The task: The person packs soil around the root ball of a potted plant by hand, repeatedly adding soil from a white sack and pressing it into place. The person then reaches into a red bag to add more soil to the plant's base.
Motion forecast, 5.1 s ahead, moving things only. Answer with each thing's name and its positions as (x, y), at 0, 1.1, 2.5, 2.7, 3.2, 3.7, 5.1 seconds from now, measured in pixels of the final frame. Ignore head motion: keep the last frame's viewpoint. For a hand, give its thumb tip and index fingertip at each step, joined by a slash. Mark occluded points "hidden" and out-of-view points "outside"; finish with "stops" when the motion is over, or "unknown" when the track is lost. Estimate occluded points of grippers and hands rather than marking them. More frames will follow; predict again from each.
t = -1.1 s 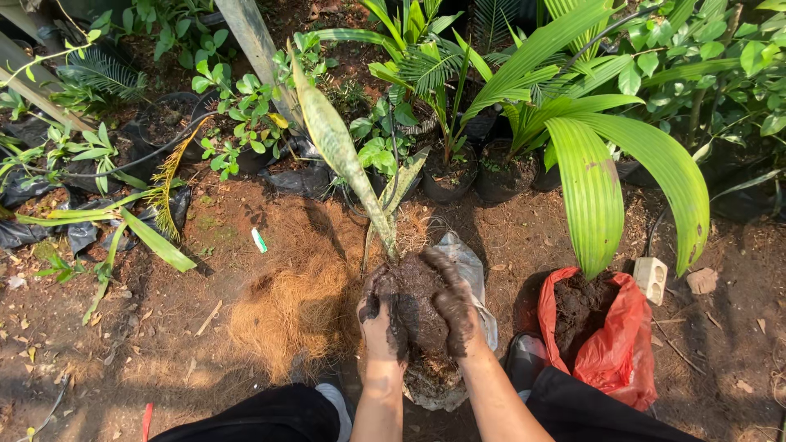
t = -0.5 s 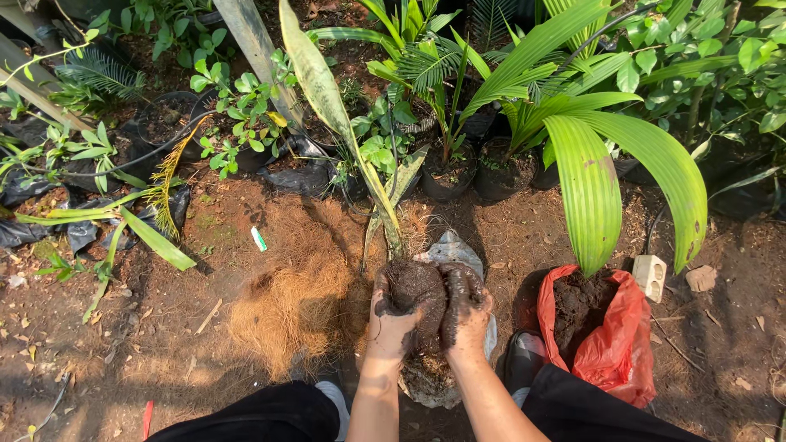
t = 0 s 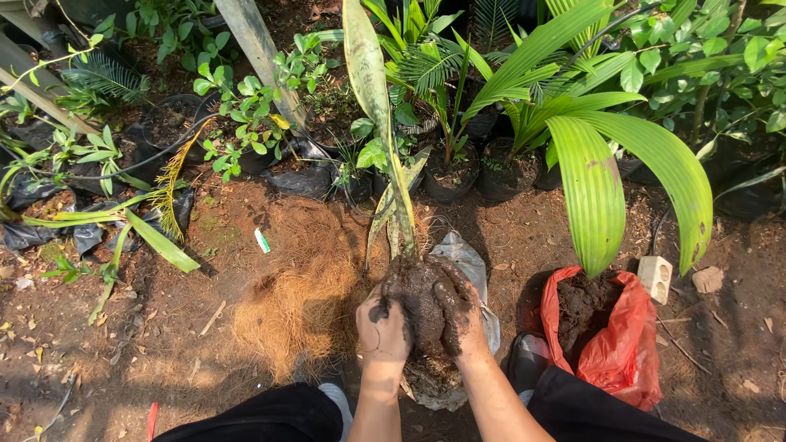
snake plant with muddy root ball: (419, 301) (429, 300) (398, 289) stops
left hand: (396, 290)/(396, 276) (410, 298)/(404, 269) (397, 290)/(394, 277) (395, 291)/(395, 277) (404, 286)/(402, 276) (401, 287)/(399, 274) (397, 290)/(395, 274)
right hand: (438, 284)/(436, 261) (454, 285)/(450, 267) (538, 319)/(612, 323) (543, 320)/(606, 322) (553, 306)/(570, 316) (547, 284)/(574, 287) (541, 310)/(598, 318)

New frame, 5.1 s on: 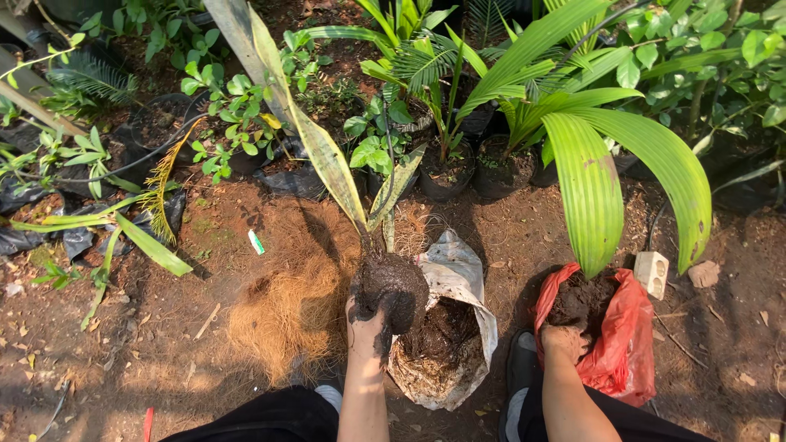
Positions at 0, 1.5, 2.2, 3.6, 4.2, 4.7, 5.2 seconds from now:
snake plant with muddy root ball: (392, 290) (358, 293) (410, 302) (457, 298) stops
left hand: (394, 290)/(391, 274) (340, 305)/(336, 274) (400, 315)/(395, 298) (562, 313)/(570, 302) (550, 311)/(551, 303) (544, 280)/(538, 287) (552, 258)/(573, 273)
right hand: (539, 307)/(595, 314) (547, 299)/(568, 277) (533, 303)/(555, 277) (549, 305)/(573, 302) (552, 306)/(573, 300) (571, 276)/(565, 253) (600, 267)/(601, 241)

